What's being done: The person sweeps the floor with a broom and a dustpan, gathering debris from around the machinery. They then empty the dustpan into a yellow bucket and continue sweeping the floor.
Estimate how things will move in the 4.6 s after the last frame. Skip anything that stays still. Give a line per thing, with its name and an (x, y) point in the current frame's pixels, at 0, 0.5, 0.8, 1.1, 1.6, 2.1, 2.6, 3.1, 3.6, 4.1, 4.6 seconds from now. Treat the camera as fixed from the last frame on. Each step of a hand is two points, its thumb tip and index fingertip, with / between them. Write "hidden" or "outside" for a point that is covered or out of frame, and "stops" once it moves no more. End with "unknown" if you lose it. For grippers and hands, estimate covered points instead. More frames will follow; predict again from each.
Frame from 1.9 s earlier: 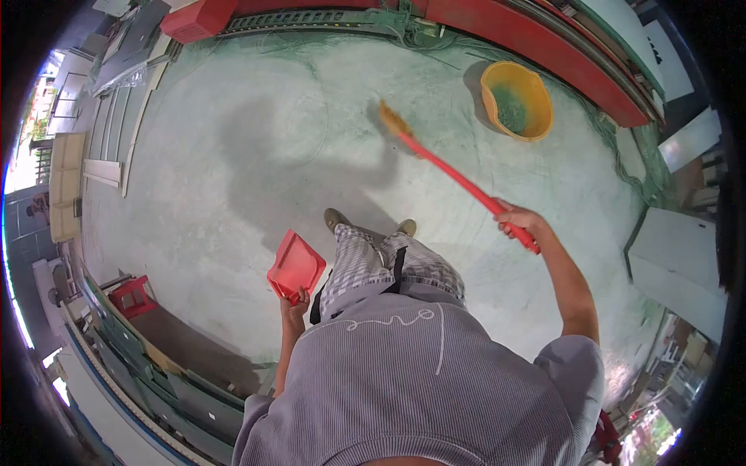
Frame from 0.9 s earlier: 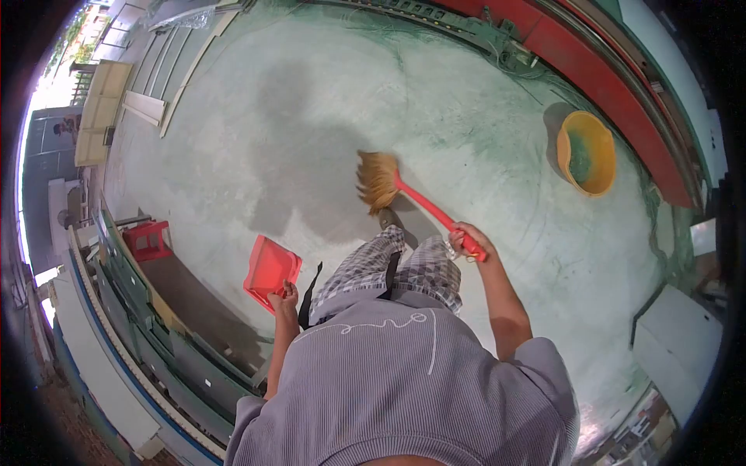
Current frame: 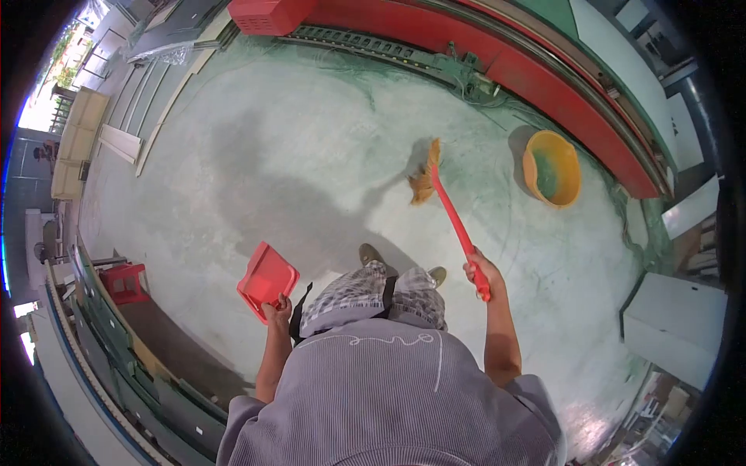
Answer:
red-handled straw broom: (450, 210) (365, 234) (331, 237) (394, 203) (428, 231) (344, 250) (444, 224) (469, 292) (365, 269) (263, 211) (318, 150)
red plastic dustpan: (268, 281) (270, 268) (267, 273) (271, 305) (282, 266) (269, 214) (256, 247) (265, 223) (249, 233) (201, 226) (187, 170)
left hand: (267, 300)/(276, 296) (266, 292)/(275, 287) (265, 299)/(274, 293) (274, 318)/(282, 315) (279, 290)/(287, 286) (258, 249)/(272, 243) (247, 269)/(260, 265) (249, 253)/(264, 250) (235, 256)/(248, 248) (185, 247)/(202, 247) (172, 194)/(185, 191)
right hand: (471, 254)/(470, 247) (412, 281)/(405, 265) (367, 256)/(362, 250) (420, 225)/(418, 225) (449, 280)/(447, 267) (372, 269)/(366, 254) (465, 272)/(463, 273) (477, 360)/(477, 341) (421, 319)/(410, 292) (288, 233)/(285, 225) (336, 186)/(334, 190)

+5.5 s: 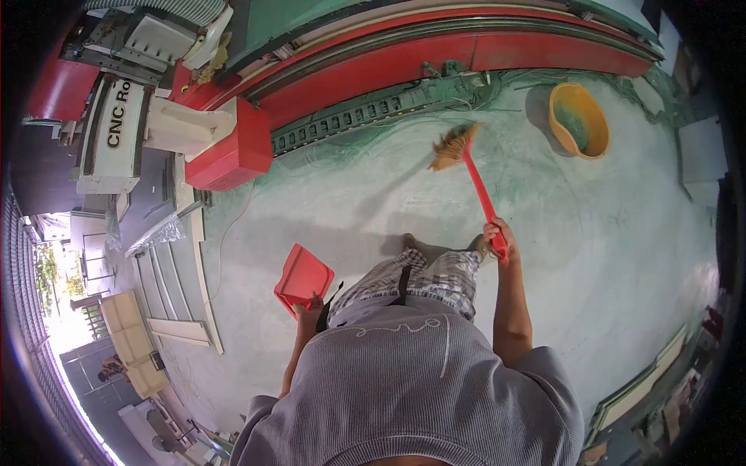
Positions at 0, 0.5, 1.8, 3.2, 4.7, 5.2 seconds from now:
red-handled straw broom: (478, 183) (450, 221) (514, 178) (555, 213) (569, 223) (560, 245)
red plastic dustpan: (304, 280) (310, 264) (314, 236) (387, 239) (404, 254) (414, 235)
left hand: (299, 299)/(309, 294) (302, 283)/(313, 279) (299, 255)/(313, 254) (377, 258)/(388, 256) (406, 272)/(414, 267) (414, 259)/(421, 254)
right hand: (495, 217)/(494, 224) (477, 269)/(473, 258) (525, 205)/(524, 211) (576, 247)/(570, 243) (606, 265)/(601, 253) (602, 279)/(597, 271)

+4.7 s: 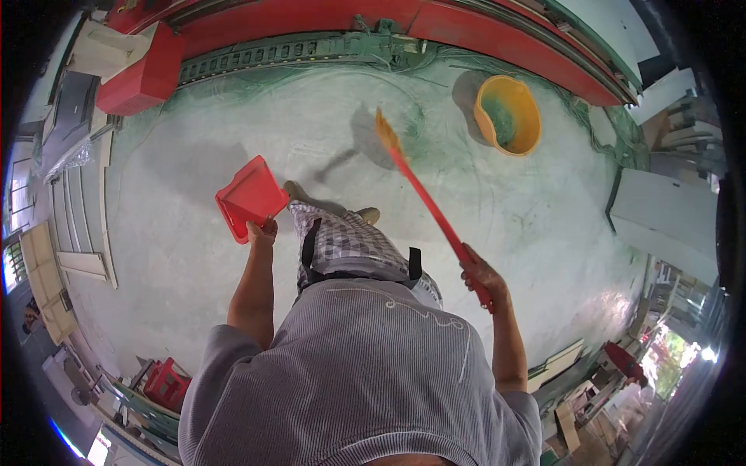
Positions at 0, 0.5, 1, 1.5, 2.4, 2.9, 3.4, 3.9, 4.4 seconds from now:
red-handled straw broom: (430, 205) (418, 225) (447, 208) (286, 190) (374, 113) (373, 124) (398, 130) (420, 125) (437, 143)
red plastic dustpan: (252, 199) (262, 181) (256, 191) (196, 207) (164, 155) (209, 106) (258, 60) (303, 44) (298, 49)
left hand: (250, 218)/(261, 215) (256, 207)/(267, 202) (249, 214)/(260, 211) (198, 234)/(208, 226) (152, 172)/(164, 170) (189, 122)/(200, 123) (237, 71)/(246, 77) (275, 50)/(284, 58) (277, 52)/(284, 62)
right hand: (464, 265)/(465, 248) (460, 276)/(459, 264) (479, 265)/(478, 249) (348, 211)/(338, 201) (384, 147)/(379, 153) (365, 172)/(365, 170) (406, 175)/(406, 171) (422, 170)/(420, 164) (432, 184)/(431, 181)

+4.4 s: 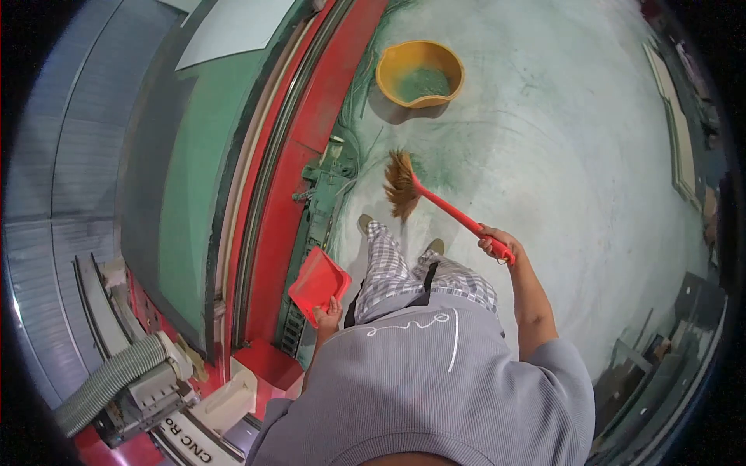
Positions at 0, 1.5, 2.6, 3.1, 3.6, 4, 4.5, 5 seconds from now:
red-handled straw broom: (446, 207) (517, 178) (462, 164) (476, 206) (494, 208) (441, 203) (486, 237) (478, 235)
red plastic dustpan: (318, 285) (310, 279) (313, 257) (323, 280) (317, 266) (325, 267) (326, 258) (325, 249)
left hand: (316, 304)/(326, 299) (305, 299)/(312, 294) (306, 285)/(316, 281) (315, 296)/(323, 292) (308, 289)/(318, 286) (313, 284)/(325, 282) (314, 278)/(327, 277) (313, 272)/(324, 271)
right hand: (482, 231)/(478, 225) (498, 190)/(496, 194) (465, 197)/(465, 200) (504, 249)/(504, 247) (489, 242)/(492, 243) (448, 233)/(449, 232) (495, 283)/(495, 275) (484, 265)/(484, 265)

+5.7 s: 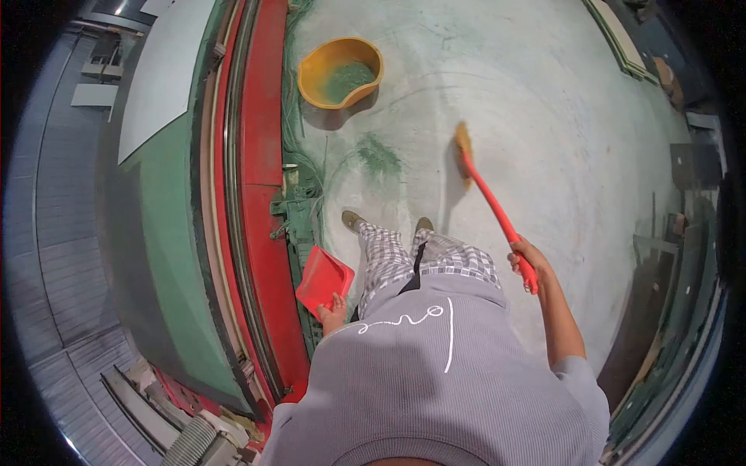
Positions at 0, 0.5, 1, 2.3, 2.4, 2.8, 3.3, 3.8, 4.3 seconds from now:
red-handled straw broom: (495, 207) (559, 244) (496, 148) (392, 120) (378, 127) (328, 153) (323, 180) (317, 172) (335, 195)
red plastic dustpan: (324, 282) (317, 263) (321, 297) (291, 281) (290, 284) (294, 311) (275, 288) (270, 277) (280, 277)
left hand: (317, 303)/(331, 298) (312, 293)/(324, 287) (319, 318)/(329, 311) (301, 314)/(306, 305) (299, 315)/(305, 307) (301, 330)/(309, 321) (283, 311)/(292, 302) (273, 298)/(284, 291) (285, 294)/(294, 291)
right hand: (512, 245)/(509, 237) (559, 230)/(560, 234) (473, 153)/(474, 155) (418, 141)/(421, 139) (397, 148)/(400, 149) (355, 163)/(356, 161) (367, 174)/(365, 166) (341, 188)/(346, 183) (376, 210)/(375, 192)

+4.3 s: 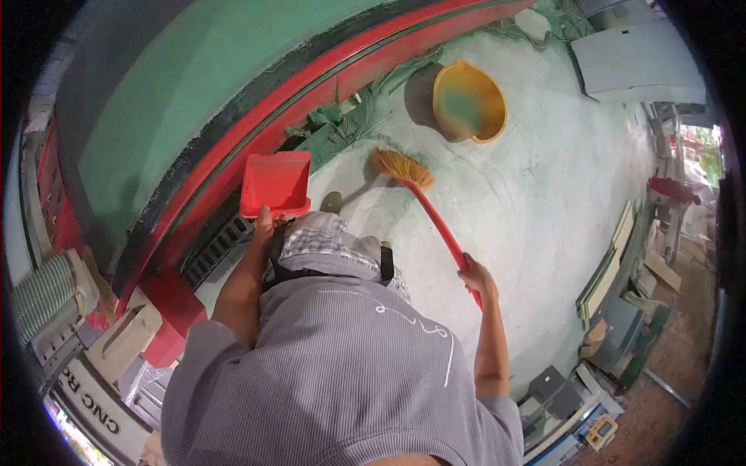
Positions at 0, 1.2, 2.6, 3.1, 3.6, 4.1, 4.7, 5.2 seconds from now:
red-handled straw broom: (438, 221) (421, 222) (409, 235) (408, 226) (451, 239) (490, 254) (460, 254) (466, 256)
red plastic dustpan: (276, 185) (282, 187) (302, 168) (293, 180) (311, 204) (317, 254) (319, 238) (306, 255)
left hand: (264, 205)/(274, 211) (269, 207)/(277, 214) (281, 194)/(286, 195) (277, 203)/(280, 207) (294, 233)/(303, 235) (305, 280)/(317, 278) (304, 269)/(314, 268) (298, 283)/(306, 281)
right hand: (461, 274)/(465, 258) (433, 264)/(430, 276) (417, 282)/(414, 276) (421, 280)/(419, 267) (465, 282)/(458, 272) (497, 295)/(491, 282) (476, 293)/(469, 283) (485, 295)/(479, 287)

